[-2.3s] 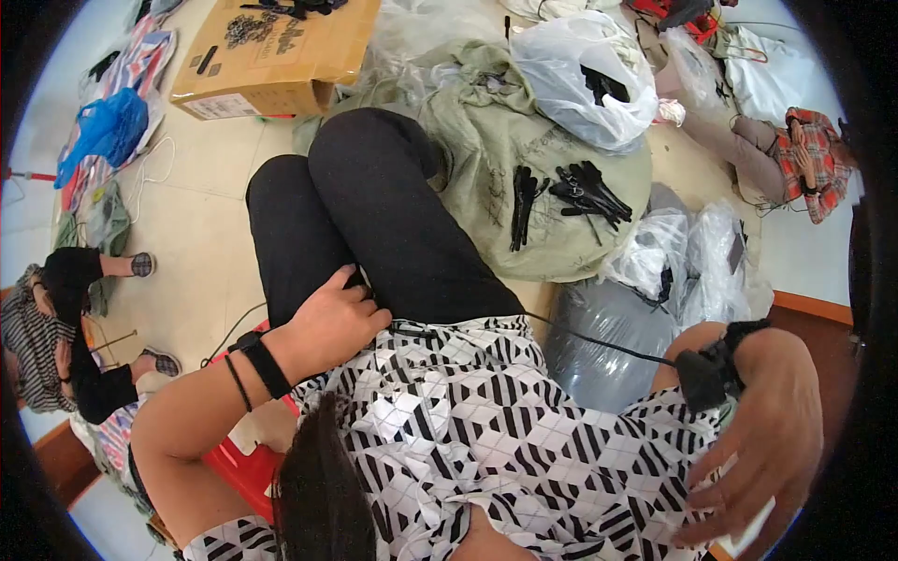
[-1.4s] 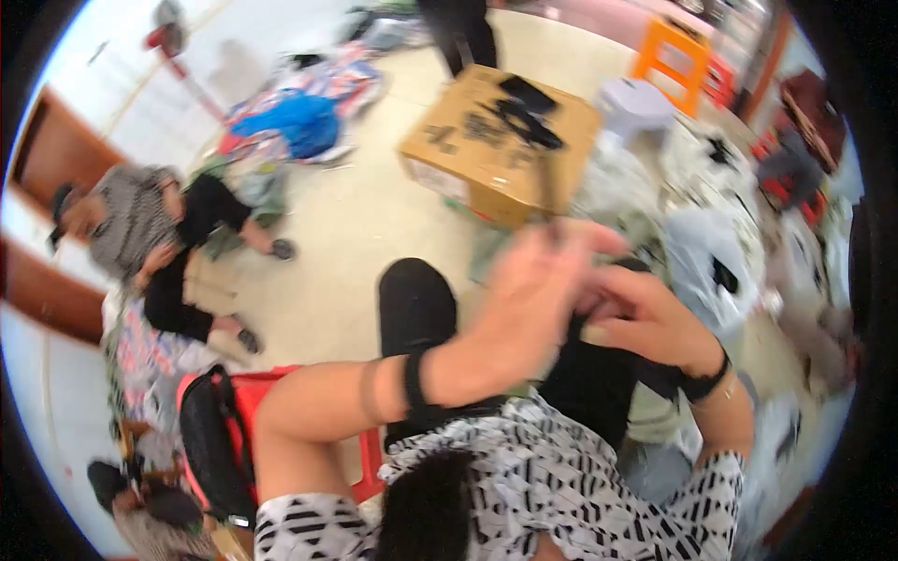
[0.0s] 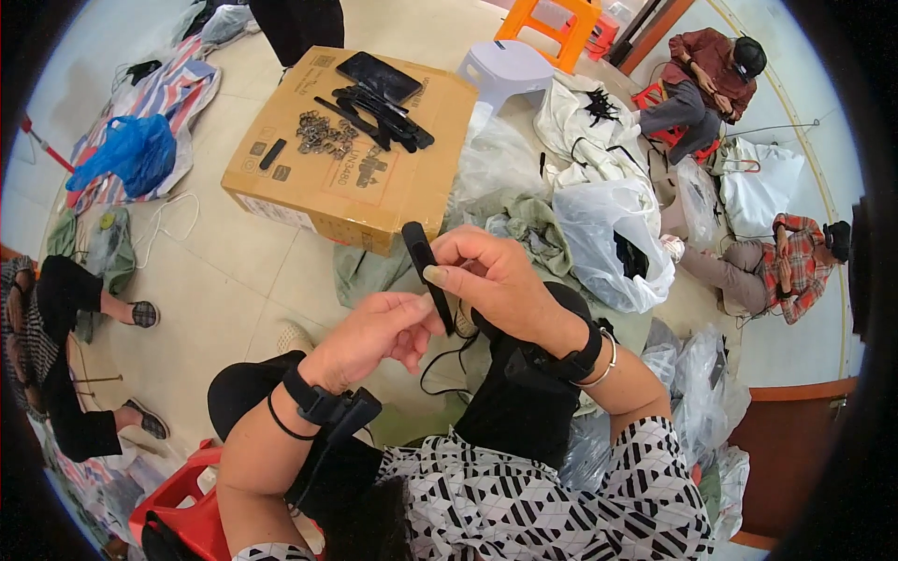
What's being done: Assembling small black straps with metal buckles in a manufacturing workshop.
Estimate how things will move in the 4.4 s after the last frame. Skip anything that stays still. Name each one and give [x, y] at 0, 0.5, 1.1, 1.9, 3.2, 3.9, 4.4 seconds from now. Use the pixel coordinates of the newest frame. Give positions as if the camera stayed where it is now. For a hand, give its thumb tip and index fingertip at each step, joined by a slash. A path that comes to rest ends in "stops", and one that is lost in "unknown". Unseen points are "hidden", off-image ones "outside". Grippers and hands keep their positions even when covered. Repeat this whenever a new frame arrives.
black strap: [429, 278] [412, 311] [399, 304] [399, 315] [373, 301] [378, 301] [379, 309]
small metal buckle: hidden hidden hidden [306, 153] [319, 271] [314, 271] [316, 294]
left hand: [427, 303]/[434, 328] [383, 279]/[383, 269] [316, 182]/[314, 185] [308, 155]/[300, 156] [309, 283]/[310, 245] [305, 279]/[313, 246] [318, 282]/[312, 280]
right hand: [438, 273]/[439, 267] [403, 292]/[397, 261] [394, 296]/[399, 282] [385, 302]/[377, 300] [366, 290]/[356, 290] [371, 291]/[361, 287] [377, 305]/[369, 304]

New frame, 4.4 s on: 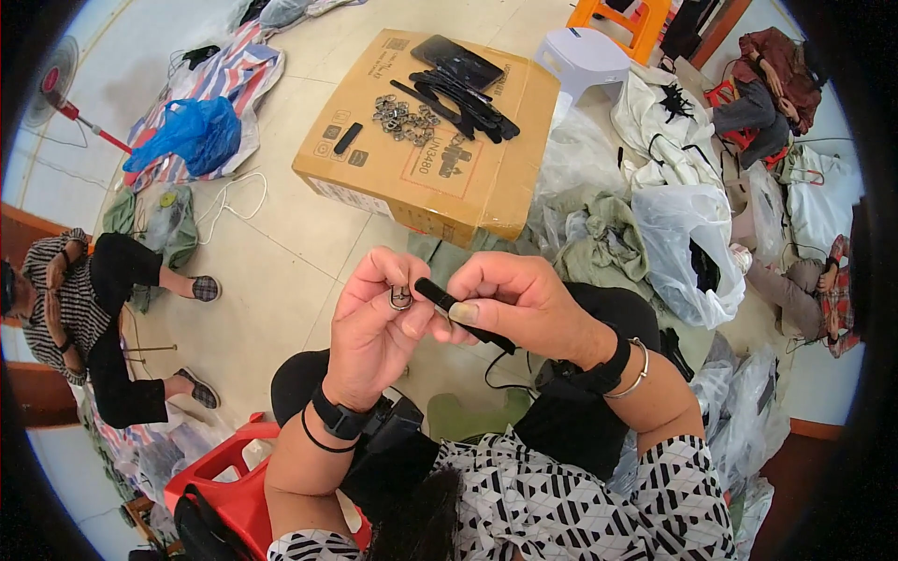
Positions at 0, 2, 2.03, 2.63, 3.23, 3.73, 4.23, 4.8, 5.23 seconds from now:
black strap: [464, 314] [499, 285] [499, 285] [473, 285] [468, 314] [471, 314] [458, 308] [461, 275] [466, 283]
small metal buckle: [400, 296] [456, 279] [454, 278] [418, 275] [416, 280] [456, 312] [457, 307] [448, 272] [456, 285]
left hand: [404, 284]/[396, 281] [460, 296]/[454, 257] [460, 295]/[453, 256] [415, 290]/[422, 250] [406, 292]/[423, 261] [445, 317]/[454, 291] [441, 309]/[449, 284] [440, 289]/[428, 274] [440, 297]/[434, 285]
right hand: [463, 310]/[455, 308] [477, 271]/[476, 280] [477, 272]/[475, 280] [471, 296]/[458, 302] [468, 315]/[441, 315] [471, 312]/[455, 329] [476, 324]/[464, 329] [483, 287]/[468, 266] [480, 289]/[465, 271]

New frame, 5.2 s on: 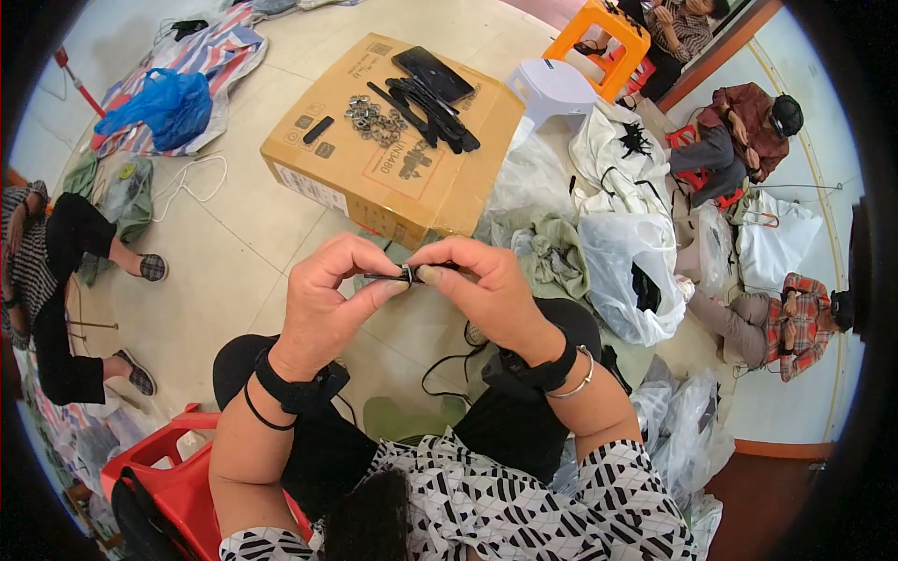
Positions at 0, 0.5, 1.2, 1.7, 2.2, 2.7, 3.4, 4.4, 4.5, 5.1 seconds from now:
black strap: [418, 272] [413, 272] [425, 271] [425, 274] [424, 273] [420, 275] [431, 279] [517, 496] [517, 497] hidden
small metal buckle: [408, 273] [403, 262] [416, 270] [416, 272] [415, 272] [413, 273] [433, 275] [520, 489] [521, 491] hidden
left hand: [392, 284]/[388, 270] [396, 273]/[385, 266] [408, 268]/[398, 267] [404, 269]/[394, 267] [403, 269]/[393, 269] [400, 268]/[392, 273] [399, 289]/[390, 289] [458, 502]/[448, 557] [461, 502]/[452, 557] unknown
right hand: [430, 279]/[418, 261] [417, 286]/[417, 256] [421, 280]/[422, 265] [419, 282]/[423, 267] [419, 283]/[424, 264] [416, 284]/[422, 268] [451, 289]/[453, 270] [538, 460]/[553, 490] [538, 463]/[556, 487] unknown

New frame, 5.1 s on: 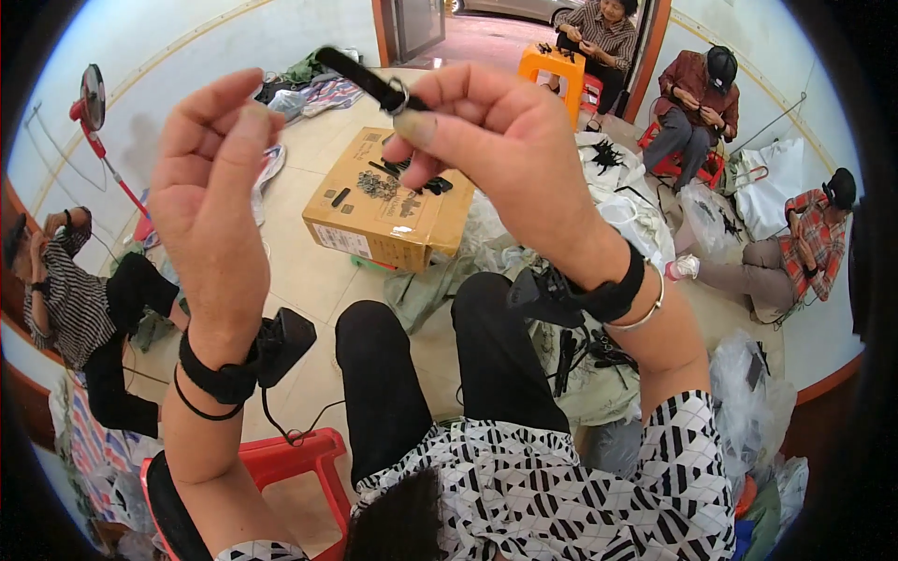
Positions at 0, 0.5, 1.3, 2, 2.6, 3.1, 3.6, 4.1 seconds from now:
black strap: [390, 95] [338, 65] [320, 86] [305, 110] [305, 127] [313, 157] [321, 183] [333, 206]
small metal buckle: [396, 97] [344, 67] [305, 79] [286, 107] [309, 124] [316, 155] [323, 182] [334, 205]
left hand: [257, 119]/[258, 80] [239, 96]/[220, 25] [267, 112]/[276, 73] [240, 135]/[248, 98] [289, 147]/[287, 128] [275, 156]/[277, 129] [305, 188]/[302, 177] [308, 210]/[318, 191]
right hand: [413, 123]/[408, 110] [360, 90]/[354, 80] [355, 87]/[341, 65] [331, 118]/[320, 99] [335, 139]/[342, 124] [338, 148]/[342, 145] [345, 181]/[349, 181] [355, 203]/[358, 204]

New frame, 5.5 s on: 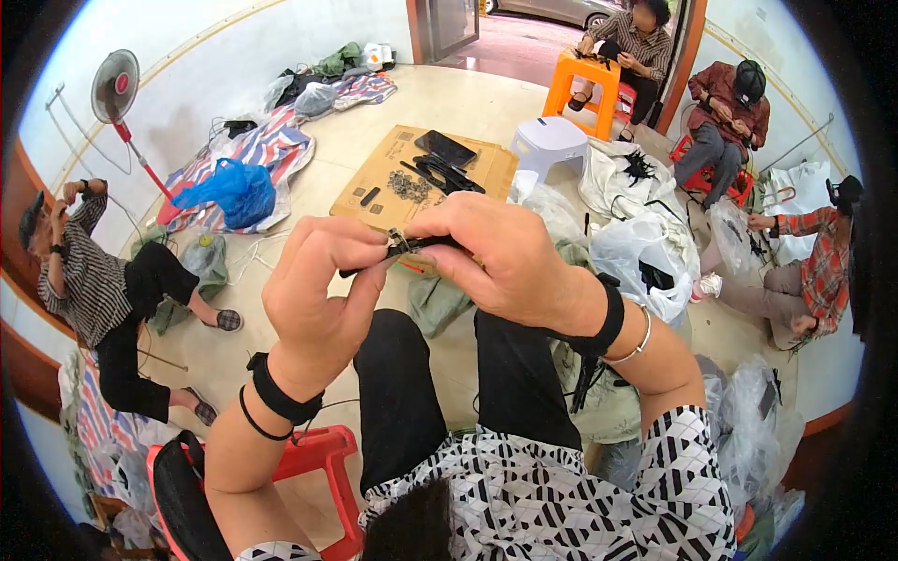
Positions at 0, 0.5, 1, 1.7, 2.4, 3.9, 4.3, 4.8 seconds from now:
black strap: [411, 245] [416, 233] [407, 231] [401, 230] [406, 264] [438, 279] [444, 285] [460, 265]
small metal buckle: [400, 240] [407, 224] [398, 226] [395, 233] [400, 268] [441, 282] [451, 289] [458, 264]
left hand: [382, 256]/[372, 248] [388, 245]/[377, 255] [377, 240]/[372, 245] [374, 238]/[377, 200] [385, 271]/[387, 236] [434, 283]/[440, 274] [442, 289]/[445, 280] [451, 262]/[459, 257]
right hand: [429, 258]/[424, 232] [434, 245]/[432, 215] [431, 246]/[419, 218] [427, 238]/[419, 232] [425, 268]/[415, 262] [454, 289]/[457, 292] [456, 297]/[462, 306] [468, 262]/[463, 277]

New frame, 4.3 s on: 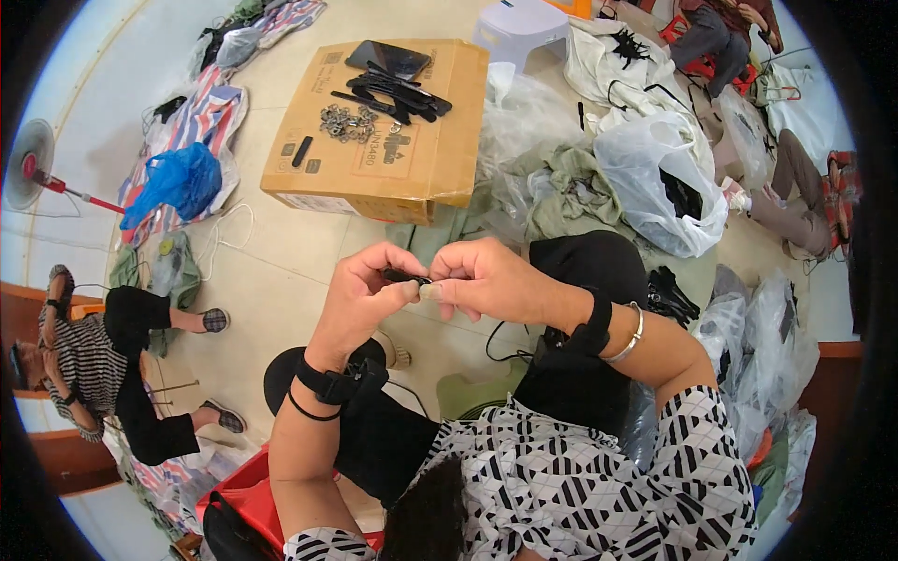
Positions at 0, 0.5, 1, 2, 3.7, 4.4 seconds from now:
black strap: [417, 279] [428, 262] [392, 240] [386, 215] [409, 219] [400, 217]
small metal buckle: [425, 282] [426, 261] [399, 244] [391, 216] [416, 234] [413, 224]
left hand: [415, 286]/[416, 271] [415, 262]/[426, 246] [390, 243]/[401, 230] [381, 215]/[400, 206] [408, 236]/[417, 231] [401, 226]/[410, 228]
right hand: [434, 293]/[443, 299] [437, 260]/[435, 277] [421, 248]/[415, 254] [405, 224]/[413, 241] [428, 231]/[420, 229] [424, 237]/[416, 229]

